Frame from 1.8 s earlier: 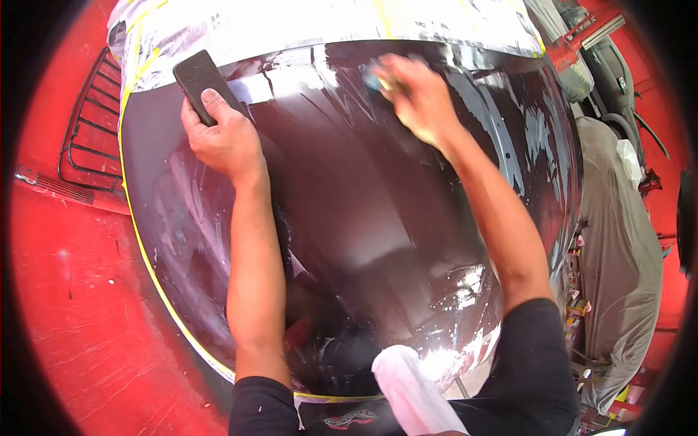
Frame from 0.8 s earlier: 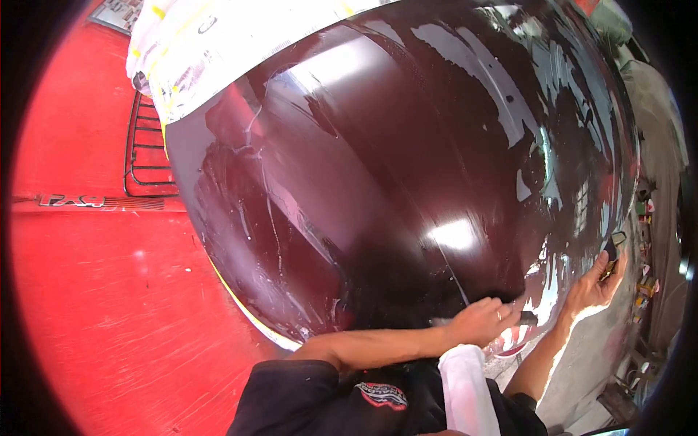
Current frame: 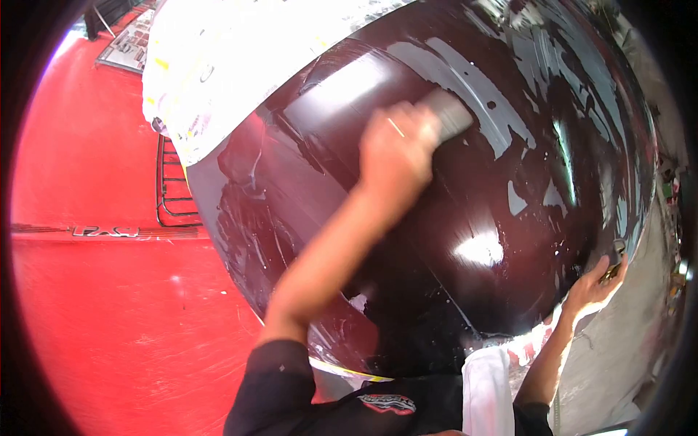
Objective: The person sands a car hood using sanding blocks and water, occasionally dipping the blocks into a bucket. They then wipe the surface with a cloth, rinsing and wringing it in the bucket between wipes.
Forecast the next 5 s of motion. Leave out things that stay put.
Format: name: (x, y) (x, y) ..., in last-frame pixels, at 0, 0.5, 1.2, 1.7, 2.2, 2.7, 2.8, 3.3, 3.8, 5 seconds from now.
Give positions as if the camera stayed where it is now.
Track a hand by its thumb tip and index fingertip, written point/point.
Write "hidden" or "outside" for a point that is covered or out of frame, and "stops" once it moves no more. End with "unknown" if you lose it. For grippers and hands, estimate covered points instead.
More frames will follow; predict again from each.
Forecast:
dark gray rectangular rubber squeegee block: (445, 116) (230, 148) (258, 130) stops
small yellow sanding block with gray sandpaper: (615, 259) (377, 99) (394, 128) (346, 83) (384, 109) (376, 105) (352, 88) (389, 112) (349, 81) (379, 116)
left hand: (430, 135)/(434, 119) (231, 150)/(222, 147) (252, 134)/(251, 128) stops
right hand: (610, 254)/(625, 251) (404, 110)/(373, 91) (414, 129)/(383, 122) (371, 91)/(352, 84) (404, 111)/(379, 103) (391, 99)/(370, 98) (372, 88)/(347, 88) (410, 113)/(388, 108) (374, 95)/(357, 91) (389, 129)/(379, 118)

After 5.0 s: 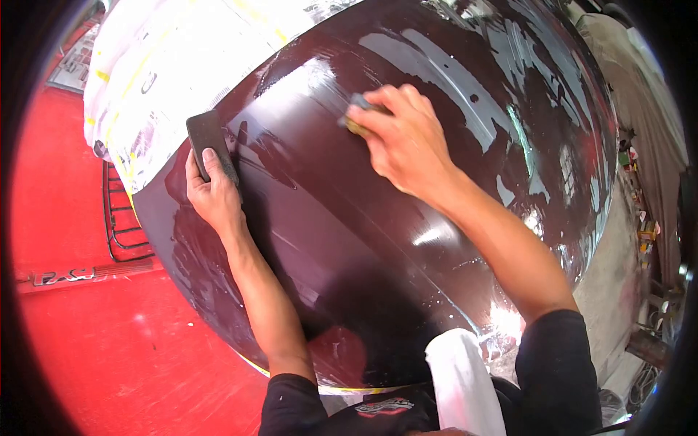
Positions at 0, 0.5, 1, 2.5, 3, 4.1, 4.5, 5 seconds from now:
dark gray rectangular rubber squeegee block: (212, 145) (214, 144) (215, 143) (385, 49) (525, 166) (322, 326) (315, 309) (267, 155)
small yellow sanding block with gray sandpaper: (359, 114) (316, 78) (371, 119) (600, 226) (605, 222) (602, 220) (600, 219) (600, 207)
left hand: (206, 146)/(202, 139) (214, 142)/(205, 135) (216, 145)/(209, 138) (378, 70)/(375, 49) (504, 175)/(509, 164) (344, 327)/(321, 325) (325, 319)/(306, 304) (262, 176)/(259, 154)
right hand: (370, 129)/(359, 116) (336, 86)/(315, 78) (401, 116)/(373, 113) (595, 235)/(604, 223) (597, 229)/(608, 218) (594, 224)/(604, 217) (595, 220)/(601, 211) (596, 209)/(604, 198)

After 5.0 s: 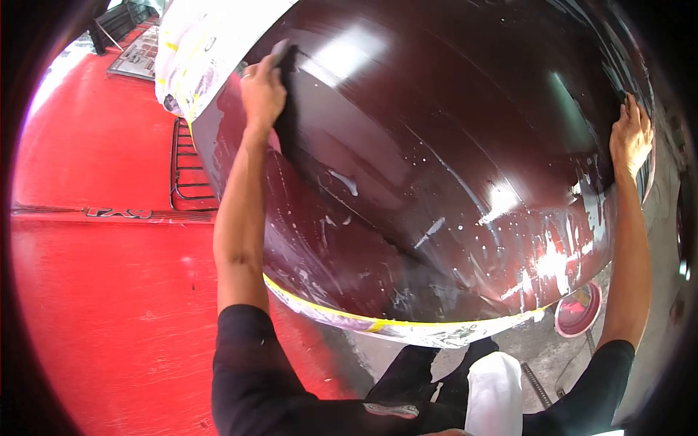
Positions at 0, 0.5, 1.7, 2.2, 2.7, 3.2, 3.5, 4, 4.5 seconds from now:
dark gray rectangular rubber squeegee block: (279, 52) (555, 320) (540, 305) (453, 338) (314, 288) (333, 298) (331, 291) (276, 266) (230, 204)
small yellow sanding block with gray sandpaper: (629, 101) (628, 100) (624, 95) (626, 92) (579, 333) (576, 329) (574, 327) (626, 313) (541, 237)
left hand: (276, 66)/(274, 51) (531, 329)/(548, 313) (522, 325)/(540, 307) (454, 337)/(452, 322) (330, 288)/(321, 285) (350, 295)/(336, 288) (345, 297)/(325, 290) (292, 267)/(278, 264) (238, 204)/(223, 210)
right hand: (626, 104)/(630, 90) (622, 103)/(626, 89) (620, 97)/(624, 82) (619, 93)/(622, 78) (578, 329)/(583, 326) (561, 310)/(563, 309) (574, 321)/(573, 320) (625, 309)/(626, 300) (539, 253)/(552, 240)

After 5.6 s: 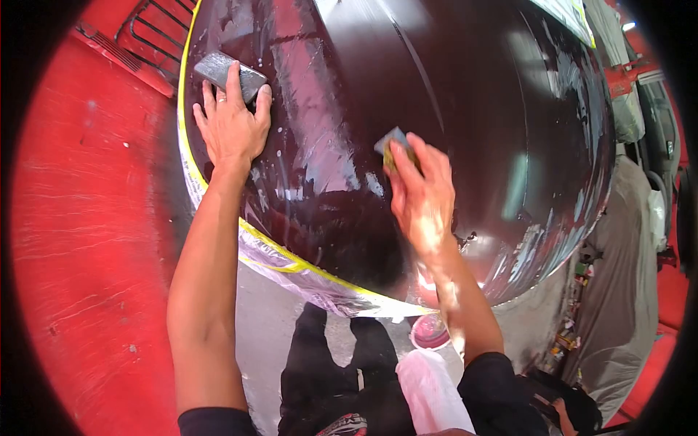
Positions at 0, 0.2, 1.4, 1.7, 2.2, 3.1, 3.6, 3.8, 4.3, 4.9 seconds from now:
small yellow sanding block with gray sandpaper: (394, 149) (386, 150) (369, 92) (377, 130) (353, 68) (370, 111) (391, 157) (353, 67) (393, 146) (354, 65)
right hand: (396, 172)/(395, 143) (392, 166)/(385, 138) (373, 116)/(368, 87) (379, 139)/(373, 107) (360, 95)/(353, 69) (380, 129)/(366, 101) (395, 159)/(383, 135) (370, 94)/(359, 73) (395, 150)/(384, 128) (387, 86)/(364, 67)

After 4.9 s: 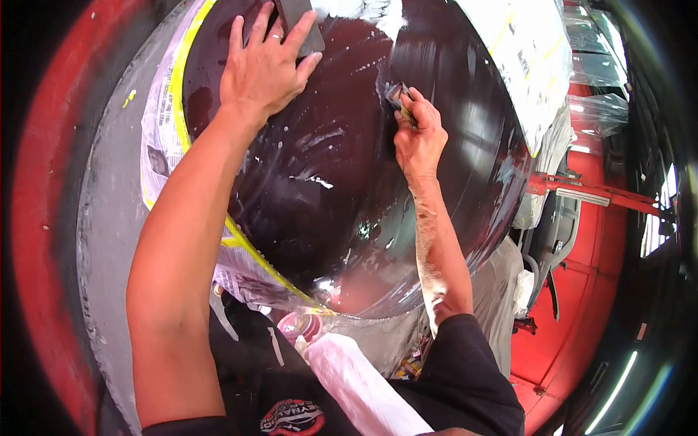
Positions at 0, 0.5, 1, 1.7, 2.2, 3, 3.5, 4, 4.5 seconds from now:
dark gray rectangular rubber squeegee block: (300, 24) (300, 19) (300, 19) (293, 15) (288, 12) (425, 131) (357, 321) (367, 319) (433, 2)
small yellow sanding block with gray sandpaper: (399, 99) (401, 147) (396, 151) (376, 205) (378, 199) hidden hidden (244, 346) (215, 334)
left hand: (314, 52)/(318, 9) (316, 48)/(317, 5) (316, 48)/(319, 5) (316, 50)/(311, 15) (299, 42)/(309, 10) (415, 131)/(429, 123) (340, 324)/(360, 321) (343, 316)/(363, 313) (422, 8)/outside
right hand: (408, 130)/(409, 110) (401, 154)/(403, 131) (388, 158)/(398, 140) (378, 203)/(384, 185) (377, 214)/(391, 192) (240, 355)/(249, 345) (262, 364)/(268, 356) (242, 349)/(248, 340) (211, 335)/(215, 326)

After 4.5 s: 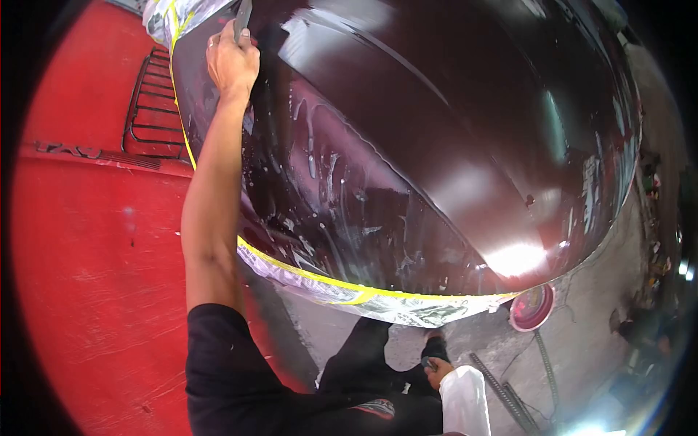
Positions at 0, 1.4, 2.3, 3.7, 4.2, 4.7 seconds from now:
dark gray rectangular rubber squeegee block: (242, 17) (232, 105) (246, 89) stops
small yellow sanding block with gray sandpaper: (430, 364) (389, 135) (333, 80) (354, 101) stops
left hand: (248, 29)/(241, 17) (230, 107)/(221, 112) (241, 89)/(232, 101) (242, 89)/(233, 100) unknown
right hand: (424, 367)/(429, 356) (406, 160)/(400, 133) (361, 115)/(340, 82) (376, 133)/(356, 101) (369, 121)/(351, 92) (377, 126)/(356, 97)

